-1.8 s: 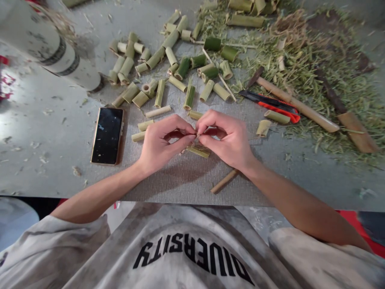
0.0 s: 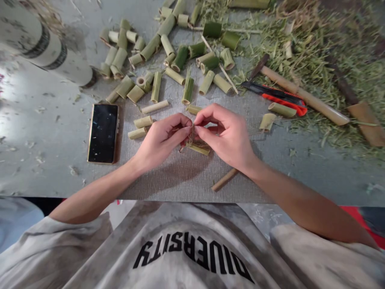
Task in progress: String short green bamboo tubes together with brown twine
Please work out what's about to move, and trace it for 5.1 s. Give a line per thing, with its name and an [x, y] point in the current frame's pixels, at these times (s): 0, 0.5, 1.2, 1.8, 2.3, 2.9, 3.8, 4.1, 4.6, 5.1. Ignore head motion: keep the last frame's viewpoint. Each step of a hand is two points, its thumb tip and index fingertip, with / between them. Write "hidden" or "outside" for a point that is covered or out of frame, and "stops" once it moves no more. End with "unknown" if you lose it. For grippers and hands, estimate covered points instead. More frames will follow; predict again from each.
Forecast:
brown twine: [190, 136] [188, 140] [189, 137] [187, 139] [191, 130] [190, 130] [189, 134] [189, 126] [183, 129] [192, 126]
left hand: [194, 127]/[190, 134] [197, 127]/[192, 136] [192, 126]/[189, 132] [193, 128]/[190, 134] [198, 133]/[191, 130] [193, 131]/[193, 129] [195, 136]/[190, 146] [190, 125]/[188, 135] [183, 115]/[186, 125] [190, 119]/[185, 139]
right hand: [197, 128]/[197, 129] [199, 128]/[193, 135] [202, 129]/[198, 139] [198, 131]/[190, 132] [198, 125]/[194, 134] [200, 123]/[196, 130] [195, 126]/[191, 135] [198, 129]/[191, 131] [184, 146]/[184, 150] [198, 120]/[197, 126]

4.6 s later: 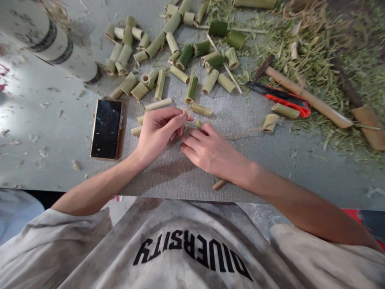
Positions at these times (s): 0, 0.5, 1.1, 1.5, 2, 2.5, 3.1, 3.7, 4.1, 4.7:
brown twine: [186, 127] [195, 124] [195, 124] [195, 127] [190, 129] [190, 128] [189, 130] [193, 136] [190, 141] [190, 130]
small pale bamboo peg: hidden hidden hidden hidden [193, 115] [192, 115] [187, 116] [198, 123] [198, 126] [180, 105]
left hand: [187, 113]/[189, 123] [194, 117]/[188, 138] [186, 126]/[195, 131] [192, 125]/[197, 128] [189, 117]/[195, 119] [189, 115]/[194, 120] [186, 111]/[189, 118] [194, 124]/[196, 126] [194, 128]/[193, 132] [184, 108]/[180, 119]
right hand: [186, 144]/[186, 148] [202, 118]/[200, 124] [201, 118]/[200, 126] [203, 118]/[200, 126] [193, 123]/[200, 129] [193, 127]/[199, 139] [194, 131]/[201, 144] [199, 126]/[202, 135] [200, 128]/[204, 138] [196, 132]/[201, 145]

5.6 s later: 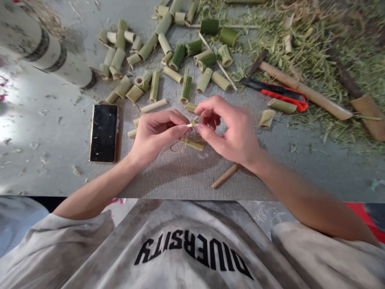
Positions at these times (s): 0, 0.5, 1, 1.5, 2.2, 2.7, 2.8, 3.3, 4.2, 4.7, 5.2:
brown twine: [183, 142] [187, 131] [192, 128] [189, 126] [187, 132] [187, 130] [188, 130] [190, 129] [190, 133] [191, 127] [188, 131]
left hand: [190, 128]/[186, 132] [184, 127]/[182, 132] [197, 133]/[192, 135] [190, 124]/[194, 130] [191, 129]/[188, 133] [190, 123]/[187, 130] [191, 125]/[183, 132] [189, 123]/[185, 127] [193, 129]/[183, 129] [195, 130]/[187, 125] [193, 133]/[185, 126]
right hand: [195, 126]/[193, 126] [195, 127]/[190, 135] [197, 124]/[193, 131] [194, 124]/[191, 130] [190, 128]/[196, 138] [193, 126]/[198, 137] [193, 128]/[196, 139] [197, 125]/[196, 137] [197, 126]/[195, 137] [198, 123]/[194, 134] [190, 127]/[191, 133]

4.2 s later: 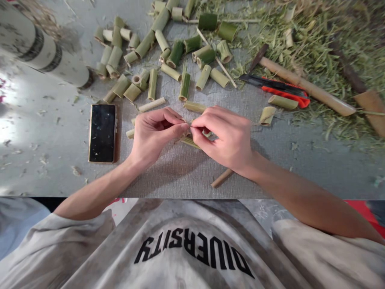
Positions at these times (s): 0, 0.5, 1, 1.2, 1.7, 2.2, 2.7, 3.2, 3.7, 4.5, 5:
brown twine: [188, 132] [190, 126] [187, 129] [187, 130] [189, 130] [193, 135] [191, 138] [192, 143] [189, 144] [186, 131] [183, 130]
small pale bamboo peg: hidden hidden hidden hidden hidden [193, 131] [193, 136] [192, 141] hidden hidden hidden
left hand: [192, 127]/[182, 128] [194, 128]/[186, 124] [191, 132]/[184, 125] [190, 130]/[184, 124] [190, 132]/[186, 126] [198, 132]/[192, 132] [199, 140]/[191, 134] [196, 149]/[193, 141] [187, 138]/[187, 144] [184, 127]/[179, 131] [180, 122]/[176, 126]
right hand: [195, 124]/[194, 136] [196, 121]/[193, 132] [189, 125]/[190, 132] [192, 123]/[189, 131] [194, 123]/[191, 129] [199, 130]/[200, 136] [196, 129]/[199, 140] [194, 132]/[195, 146] [191, 133]/[193, 146] [191, 127]/[194, 134] [185, 130]/[190, 136]

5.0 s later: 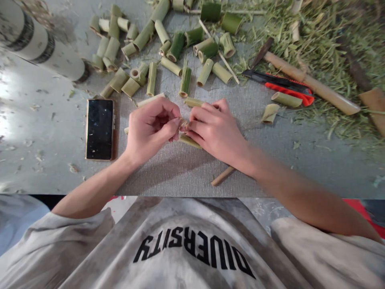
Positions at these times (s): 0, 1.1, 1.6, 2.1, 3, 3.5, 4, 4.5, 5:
right hand: [186, 127]/[190, 134] [195, 118]/[190, 129] [192, 118]/[192, 126] [191, 127]/[196, 136] [186, 127]/[189, 130] [187, 129]/[194, 140] [187, 120]/[196, 109] [186, 121]/[196, 125] [187, 123]/[194, 126]

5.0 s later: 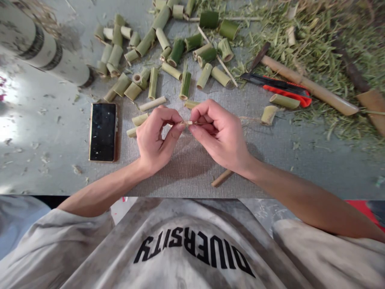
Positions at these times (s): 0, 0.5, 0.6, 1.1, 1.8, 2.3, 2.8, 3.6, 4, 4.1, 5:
small pale bamboo peg: [189, 123] [190, 124] [190, 124] [189, 124] [188, 127] [187, 135] [185, 135] [187, 130] stops
left hand: [185, 125]/[182, 122] [187, 125]/[182, 125] [188, 125]/[182, 125] [186, 125]/[181, 124] [188, 130]/[182, 140] [183, 133]/[178, 146] [185, 129]/[172, 142] [187, 127]/[173, 140] [185, 127]/[172, 140] [185, 126]/[172, 139] [187, 129]/[173, 141]
right hand: [186, 125]/[194, 127] [184, 124]/[192, 128] [184, 124]/[194, 128] [184, 128]/[193, 134] [181, 134]/[189, 140] [184, 140]/[189, 145] [183, 138]/[187, 146] [188, 128]/[189, 138] [186, 131]/[194, 140] [187, 131]/[195, 138] [180, 135]/[190, 142]

